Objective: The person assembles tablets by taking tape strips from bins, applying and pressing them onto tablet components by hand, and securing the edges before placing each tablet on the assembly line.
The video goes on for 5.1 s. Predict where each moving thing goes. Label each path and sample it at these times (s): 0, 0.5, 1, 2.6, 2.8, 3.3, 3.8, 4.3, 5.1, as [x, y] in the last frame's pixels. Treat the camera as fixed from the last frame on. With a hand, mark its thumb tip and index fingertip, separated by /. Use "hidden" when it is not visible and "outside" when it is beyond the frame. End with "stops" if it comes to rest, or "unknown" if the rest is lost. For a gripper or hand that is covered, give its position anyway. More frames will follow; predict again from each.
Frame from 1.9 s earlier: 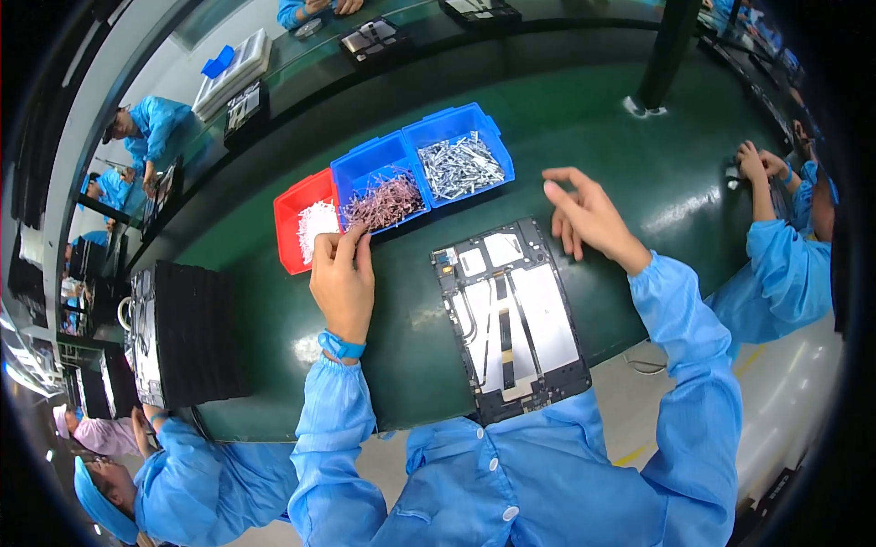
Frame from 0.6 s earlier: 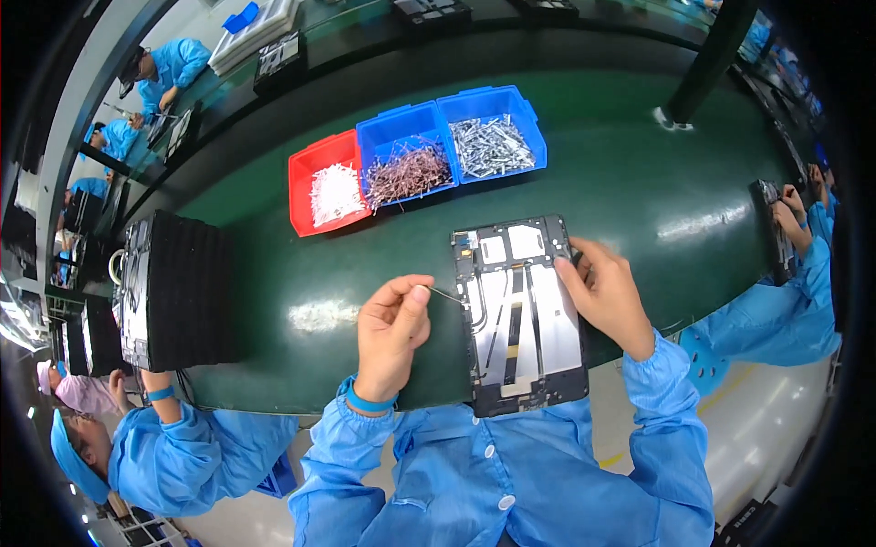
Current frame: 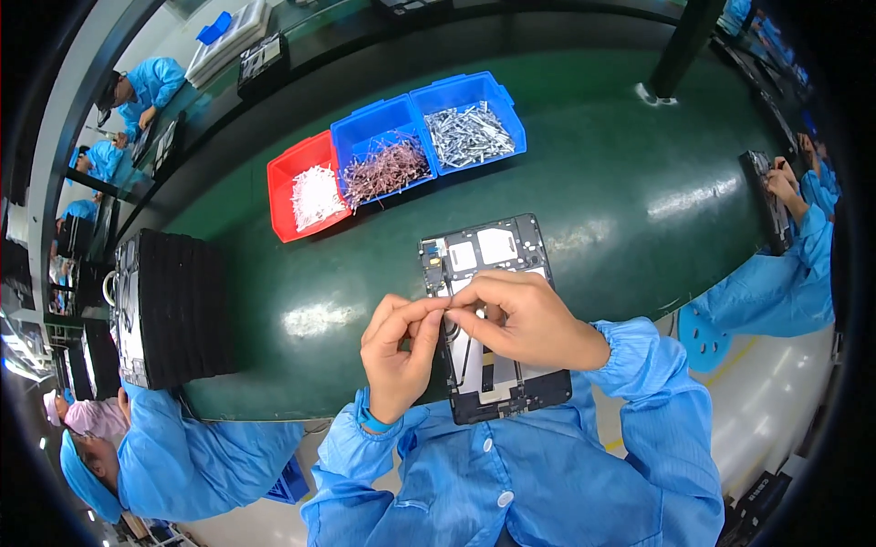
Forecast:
thin pinkish-brown strip: [448, 304] [438, 299] [426, 292] [432, 291] [433, 289] hidden hidden hidden hidden
silver-white tape strip: hidden hidden hidden hidden hidden hidden [474, 123] [435, 270] [430, 275]
left hand: [436, 312]/[439, 296] [425, 316]/[424, 288] [417, 292]/[415, 291] [419, 292]/[413, 295] [426, 290]/[415, 291] [428, 282]/[415, 288] [409, 260]/[401, 270] [424, 276]/[432, 285] [418, 270]/[421, 269]
right hand: [460, 320]/[459, 307] [458, 308]/[457, 303] [450, 296]/[448, 289] [452, 296]/[457, 290] [457, 293]/[462, 288] [481, 151]/[481, 146] [488, 133]/[486, 126] [445, 259]/[440, 256] [444, 277]/[450, 275]

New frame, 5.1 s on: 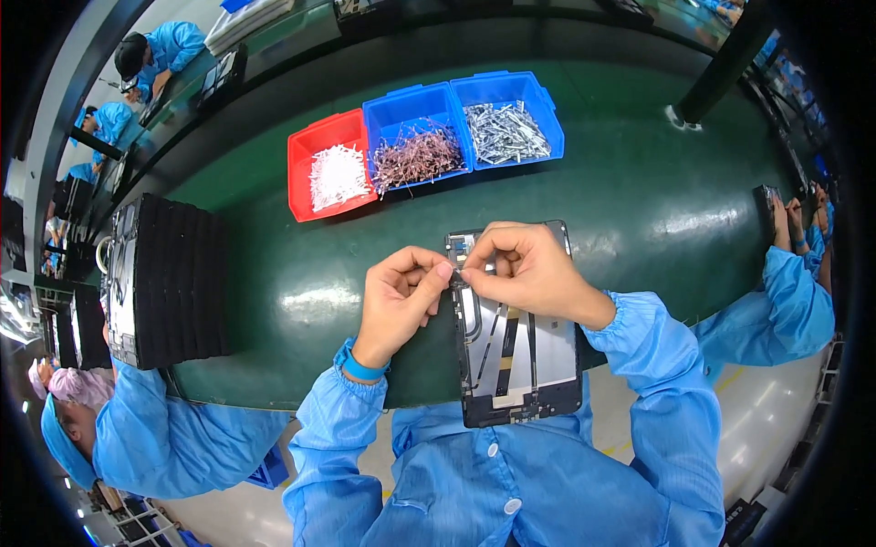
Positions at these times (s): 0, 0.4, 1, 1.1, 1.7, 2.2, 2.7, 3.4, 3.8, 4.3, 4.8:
open tablet assembly on black tray: [515, 325] [515, 325] [515, 325] [515, 325] [517, 329] [517, 328] [407, 246] [397, 265] [402, 266] stops
silver-white tape strip: [457, 272] [453, 280] [478, 251] [491, 242] [537, 290] [549, 276] [532, 338] [449, 359] [454, 359] stops
left hand: [446, 266]/[447, 265] [445, 270]/[446, 276] [313, 201]/[309, 195] [321, 217]/[314, 206] [481, 324]/[481, 306] [498, 301]/[507, 296] [442, 304]/[432, 309] [444, 304]/[432, 298] [448, 308]/[436, 308] stops
right hand: [473, 276]/[479, 275] [477, 285]/[480, 280] [491, 255]/[492, 250] [503, 247]/[504, 245] [545, 290]/[550, 291] [558, 280]/[561, 278] [551, 335]/[552, 323] [459, 361]/[472, 353] [459, 362]/[476, 353] [463, 367]/[488, 358] [463, 355]/[479, 352]

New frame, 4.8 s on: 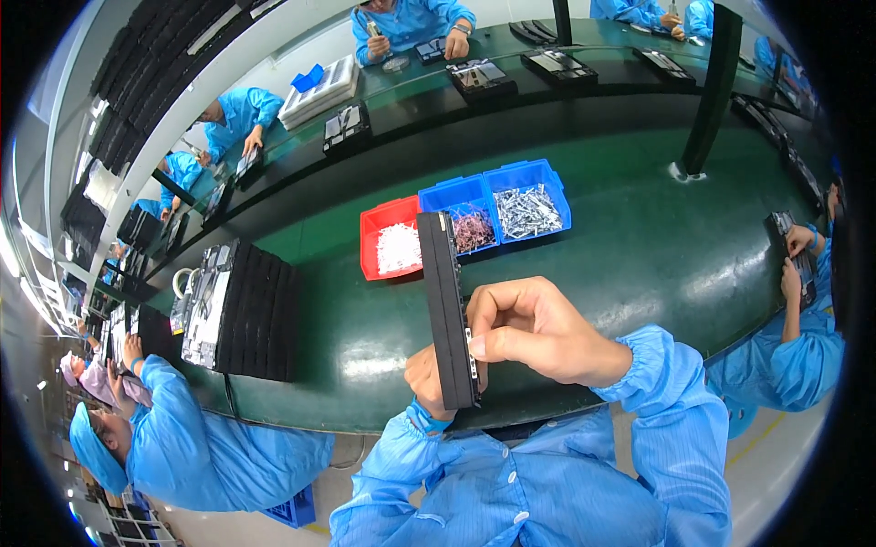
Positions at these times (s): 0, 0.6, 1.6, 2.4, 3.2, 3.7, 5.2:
open tablet assembly on black tray: [449, 309] [464, 308] [466, 309] [426, 310] [466, 302] [250, 310] [259, 316]
left hand: [479, 345]/[469, 340] [474, 347]/[456, 311] [480, 345]/[458, 310] [450, 353]/[439, 337] [407, 374]/[419, 392] [226, 360]/[240, 382] [346, 318]/[345, 329]
right hand: [475, 348]/[485, 348] [486, 342]/[492, 321] [487, 334]/[490, 318] [553, 282]/[547, 237] [520, 323]/[508, 316] [540, 357]/[536, 346] [517, 331]/[519, 331]

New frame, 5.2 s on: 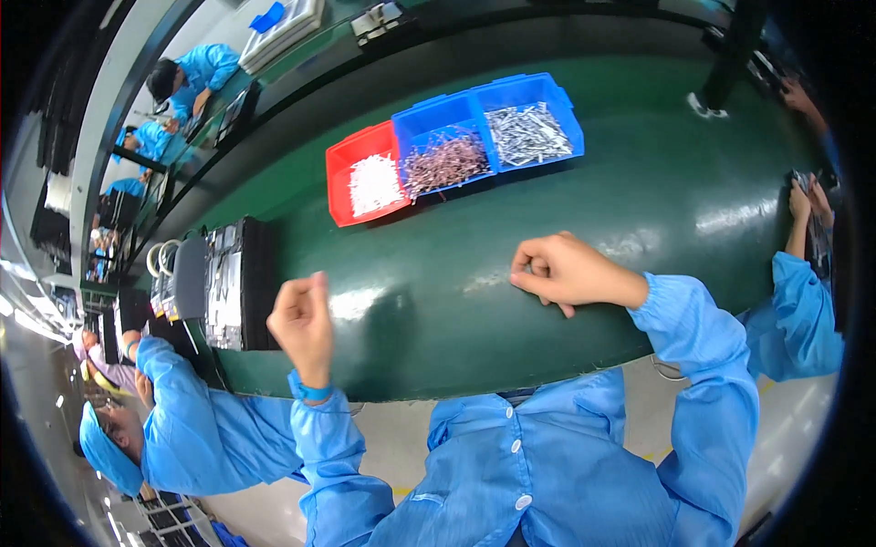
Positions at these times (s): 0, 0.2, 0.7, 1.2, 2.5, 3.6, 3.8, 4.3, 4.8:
open tablet assembly on black tray: hidden hidden hidden hidden [743, 182] [719, 204] [641, 252] [548, 317] [547, 318]
thin pinkish-brown strip: hidden hidden [441, 198] [490, 245] [512, 262] [537, 267] [551, 276] [519, 333] [501, 326]
left hand: [318, 277]/[319, 290] [429, 234]/[421, 222] [437, 210]/[439, 201] [462, 239]/[463, 230] [500, 265]/[501, 251] [512, 274]/[511, 265] [527, 282]/[528, 269] [505, 339]/[506, 325] [488, 330]/[489, 320]
right hand: [520, 280]/[522, 279] [520, 272]/[524, 273] [523, 277]/[526, 276] [520, 259]/[519, 241] [521, 267]/[522, 262] [734, 178]/[738, 179] [676, 224]/[682, 208] [593, 293]/[602, 268] [518, 335]/[520, 324]

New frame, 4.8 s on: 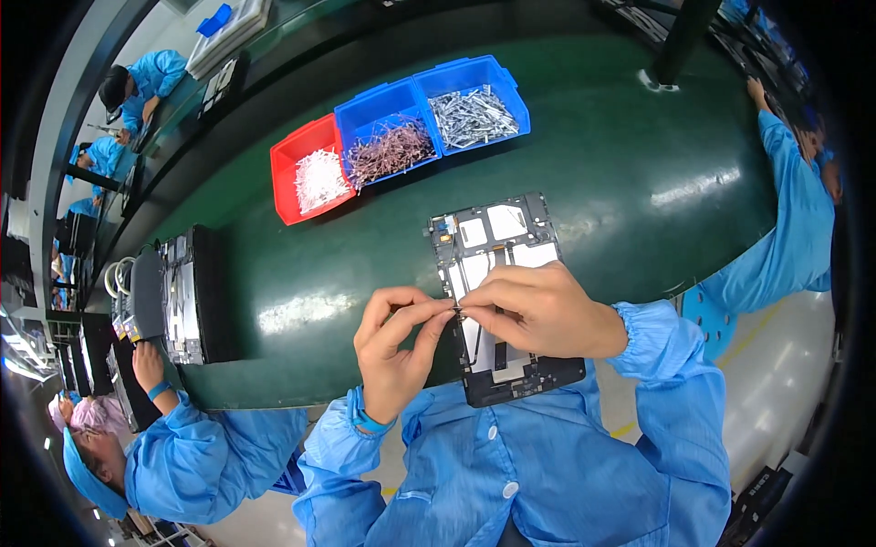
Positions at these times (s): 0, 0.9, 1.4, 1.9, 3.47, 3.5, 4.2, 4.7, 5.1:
thin pinkish-brown strip: [457, 309] [438, 268] [436, 271] [435, 275] hidden hidden hidden hidden hidden
silver-white tape strip: hidden hidden hidden hidden hidden hidden [447, 230] [439, 241] [446, 204]
left hand: [445, 316]/[444, 304] [429, 274]/[427, 272] [428, 273]/[424, 275] [428, 274]/[420, 279] [442, 263]/[430, 266] [442, 262]/[431, 265] [444, 243]/[446, 236] [430, 243]/[436, 242] [354, 207]/[363, 211]
right hand: [476, 317]/[477, 305] [461, 275]/[463, 268] [454, 278]/[461, 267] [452, 277]/[465, 269] [496, 146]/[490, 130] [496, 149]/[489, 134] [450, 211]/[444, 218] [455, 236]/[454, 230] [454, 208]/[452, 206]

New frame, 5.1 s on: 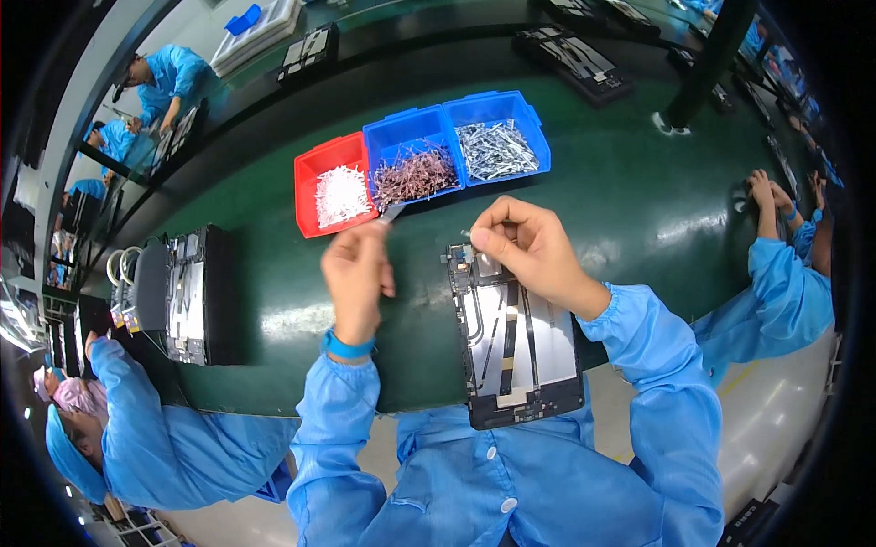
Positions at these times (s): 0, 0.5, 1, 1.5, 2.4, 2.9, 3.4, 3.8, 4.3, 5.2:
open tablet assembly on black tray: [515, 332] [515, 332] [515, 332] [517, 333] [420, 265] [423, 265] [428, 267] [432, 267] [452, 266] [338, 264]
silver-white tape strip: [467, 235] [471, 258] [476, 282] [513, 275] [466, 339] [477, 347] [482, 345] [485, 342] [506, 332] hidden
left hand: [374, 228]/[382, 232] [479, 293]/[467, 237] [483, 310]/[467, 256] [487, 340]/[472, 312] [456, 312]/[445, 307] [458, 313]/[447, 304] [457, 316]/[445, 298] [458, 315]/[436, 285] [477, 320]/[442, 274] [314, 364]/[331, 374]
right hand: [475, 239]/[472, 237] [485, 256]/[480, 262] [485, 280]/[481, 286] [522, 274]/[522, 272] [476, 335]/[479, 332] [483, 344]/[488, 334] [485, 340]/[496, 338] [486, 325]/[485, 317] [509, 359]/[519, 306] [395, 255]/[390, 259]

